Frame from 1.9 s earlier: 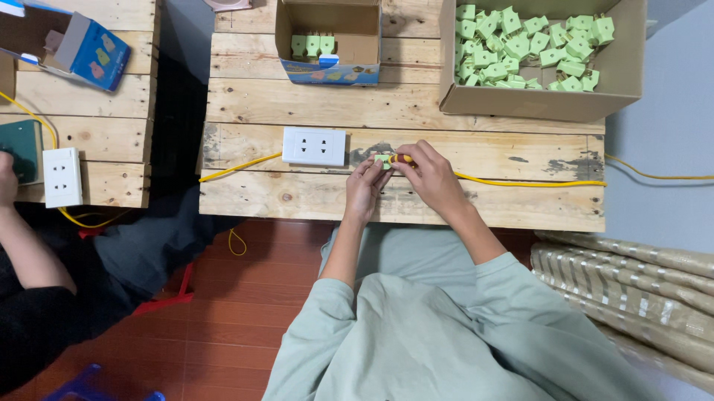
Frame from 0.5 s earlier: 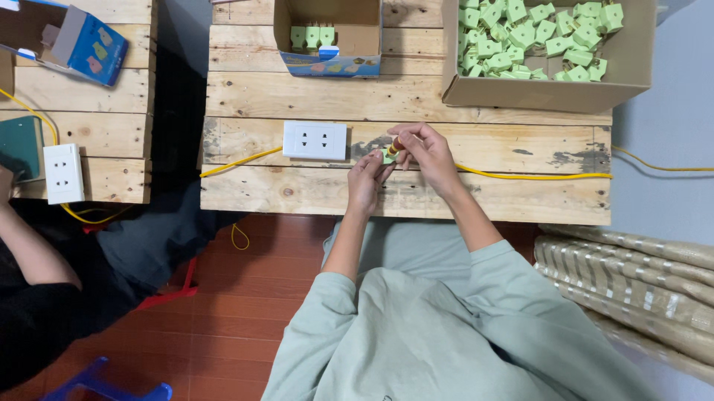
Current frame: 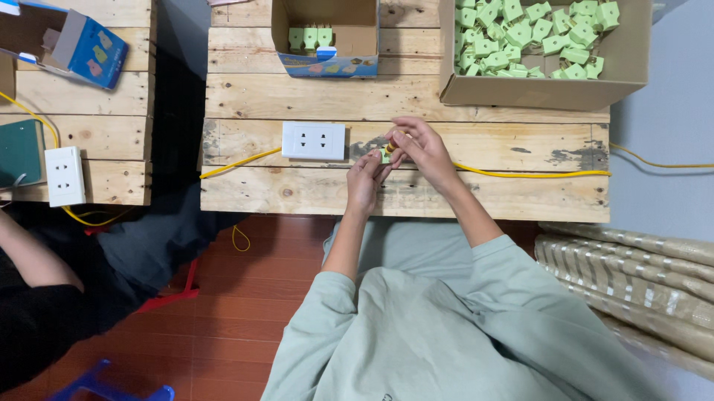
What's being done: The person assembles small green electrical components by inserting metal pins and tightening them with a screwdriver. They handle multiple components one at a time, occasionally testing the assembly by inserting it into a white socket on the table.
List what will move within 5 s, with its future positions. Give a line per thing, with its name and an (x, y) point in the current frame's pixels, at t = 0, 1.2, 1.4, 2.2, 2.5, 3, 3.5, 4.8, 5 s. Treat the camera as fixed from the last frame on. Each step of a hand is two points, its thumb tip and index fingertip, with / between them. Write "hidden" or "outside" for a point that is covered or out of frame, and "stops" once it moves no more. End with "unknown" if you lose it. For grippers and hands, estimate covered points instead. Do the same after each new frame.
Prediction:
right hand: (396, 133)/(394, 121) (397, 133)/(394, 120) (399, 137)/(399, 125) (400, 133)/(406, 123) (396, 135)/(402, 119) (406, 129)/(395, 127) (397, 138)/(404, 121) (408, 142)/(401, 131) (408, 143)/(400, 132)

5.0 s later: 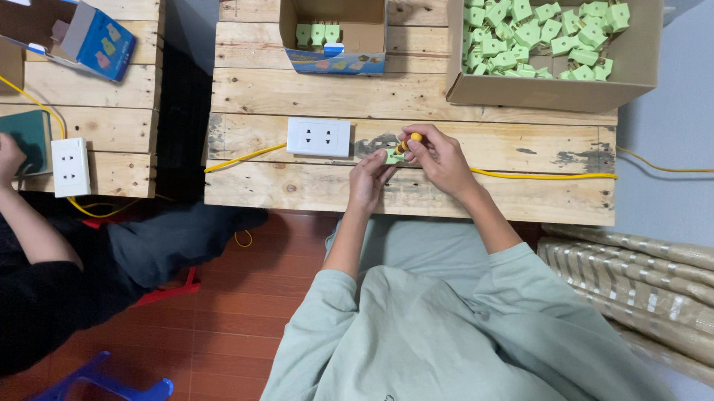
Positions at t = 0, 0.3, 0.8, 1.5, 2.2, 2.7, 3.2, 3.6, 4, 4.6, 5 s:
red and yellow screwdriver: (408, 141) (405, 144) (410, 138) (422, 98) (437, 108) (438, 117) stops
left hand: (382, 151)/(384, 152) (382, 151)/(384, 152) (383, 151)/(384, 151) (392, 148)/(387, 146) (391, 154)/(382, 151) (395, 117)/(391, 106) (406, 113)/(402, 107) (389, 106)/(387, 101) (384, 109)/(388, 100) (395, 168)/(398, 140) (394, 165)/(391, 146)
right hand: (412, 142)/(404, 131) (408, 144)/(399, 134) (415, 137)/(408, 125) (441, 93)/(437, 86) (447, 116)/(450, 106) (419, 157)/(426, 141) (418, 162)/(427, 145) (419, 161)/(426, 147) (419, 162)/(427, 150) stops

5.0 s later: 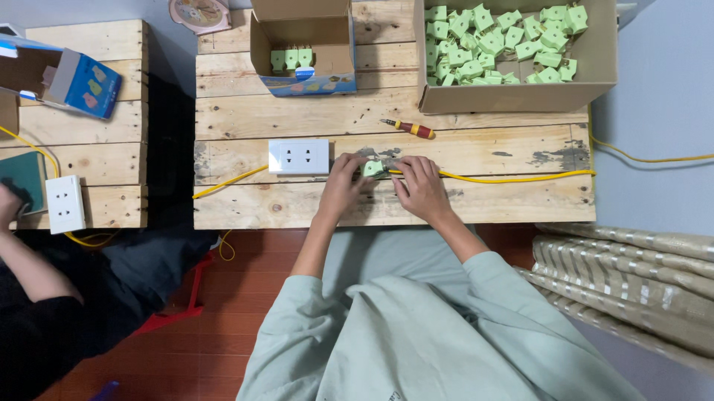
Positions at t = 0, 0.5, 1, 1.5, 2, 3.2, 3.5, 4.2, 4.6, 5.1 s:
green plug cover half: (373, 168) (374, 151) (365, 143) stops
yellow cable with stripped end: (492, 180) (491, 182) (489, 183) (489, 184) (486, 188) (483, 188) (479, 189) (472, 192) (469, 189) (465, 191)
metal plug pin: hidden hidden hidden hidden hidden hidden hidden hidden (368, 180) (343, 185)
left hand: (371, 179)/(367, 161) (369, 149)/(368, 143) (366, 192)/(364, 168) (378, 185)/(371, 168) (360, 167)/(368, 162) (368, 174)/(368, 169) (362, 174)/(364, 170) (359, 175)/(360, 170) (370, 178)/(370, 177) (338, 185)/(341, 184)
right hand: (393, 179)/(395, 164) (394, 177)/(396, 166) (394, 176)/(393, 173) (395, 175)/(396, 173) (401, 177)/(400, 174) (399, 180)/(398, 178) (399, 176)/(398, 174) (399, 177)/(398, 174) (397, 180)/(394, 177) (400, 154)/(402, 149)

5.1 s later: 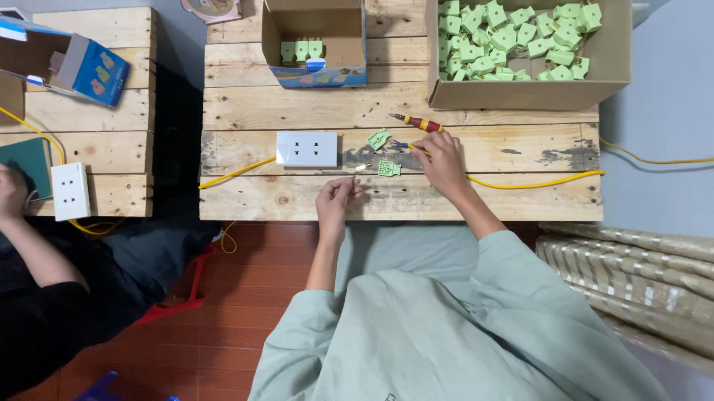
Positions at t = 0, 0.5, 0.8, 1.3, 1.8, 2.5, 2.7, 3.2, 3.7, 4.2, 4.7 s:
red and yellow screwdriver: (418, 123) (418, 122) (424, 143) (420, 181) (418, 185) (435, 175) (435, 174) (432, 180) (438, 184) stops
yellow cable with stripped end: (498, 187) (482, 186) stops
metal plug pin: (354, 180) (359, 181) (358, 175) (369, 174) (370, 175) (388, 178) (388, 180) (382, 177) (389, 181) stops
left hand: (349, 181)/(352, 180) (359, 187)/(356, 183) (358, 184)/(355, 173) (369, 183)/(367, 166) (369, 183)/(367, 167) (386, 187)/(382, 176) (387, 189)/(384, 177) (381, 186)/(378, 174) (388, 189)/(385, 177) stops
right hand: (412, 151)/(414, 146) (422, 132)/(429, 121) (429, 153)/(431, 141) (431, 188)/(431, 176) (429, 191)/(429, 178) (470, 165)/(450, 167) (476, 172)/(474, 140) (464, 180)/(451, 177) (471, 190)/(459, 175) (477, 180)/(470, 149) (476, 183)/(464, 178)

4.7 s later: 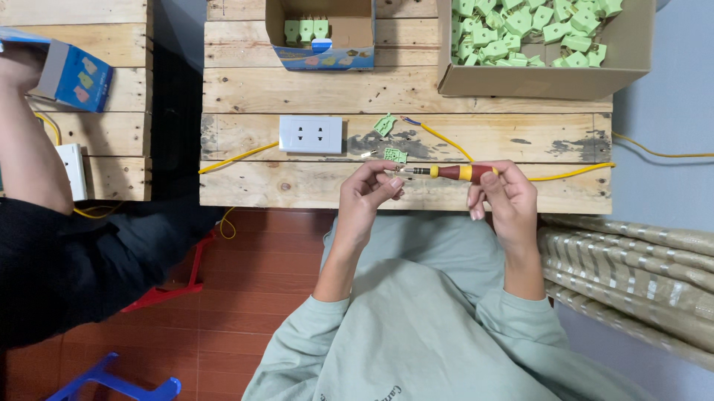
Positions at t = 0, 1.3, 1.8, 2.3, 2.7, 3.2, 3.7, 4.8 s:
red and yellow screwdriver: (451, 172) (453, 182) (457, 178) (453, 182) (451, 189) (453, 185) (448, 181) (472, 192)
left hand: (399, 181)/(394, 167) (405, 187)/(401, 173) (407, 190)/(403, 176) (405, 189)/(402, 174) (408, 192)/(404, 177) (404, 192)/(402, 177) (390, 185)/(386, 176) (377, 156)/(382, 155)
right hand: (488, 174)/(475, 168) (482, 172)/(471, 191) (493, 170)/(512, 151) (480, 178)/(471, 176) (483, 169)/(472, 207) (472, 187)/(469, 176) (466, 180)/(466, 175) (491, 191)/(489, 187)

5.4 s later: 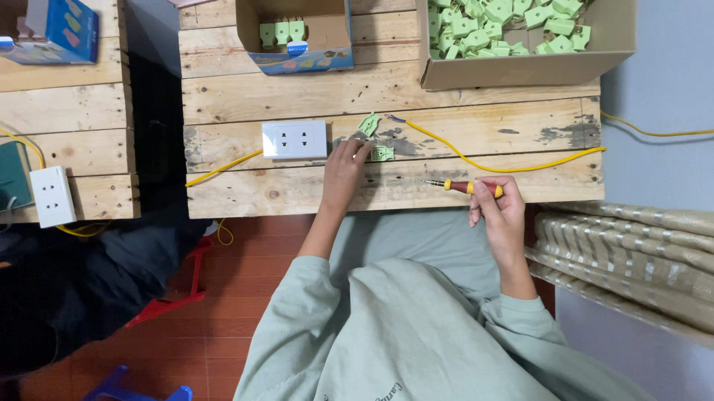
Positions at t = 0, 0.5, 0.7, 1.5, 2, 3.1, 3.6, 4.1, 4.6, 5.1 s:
red and yellow screwdriver: (462, 186) (462, 187) (462, 189) (439, 190) (446, 190) (445, 196) stops
metal plug pin: (355, 156) (355, 157) (355, 158) (387, 182) (389, 188) (385, 194) (390, 198) stops
left hand: (360, 153)/(369, 148) (356, 161)/(351, 159) (348, 162)/(344, 163) (382, 188)/(382, 173) (385, 194)/(385, 179) (388, 201)/(388, 184) (394, 205)/(396, 189) stops
right hand: (479, 185)/(479, 180) (480, 185)/(480, 180) (481, 185)/(480, 181) (459, 196)/(459, 183) (468, 200)/(468, 188) (479, 193)/(461, 193) (478, 189)/(476, 165) (471, 189)/(465, 197) (497, 190)/(480, 177) (471, 201)/(470, 182)

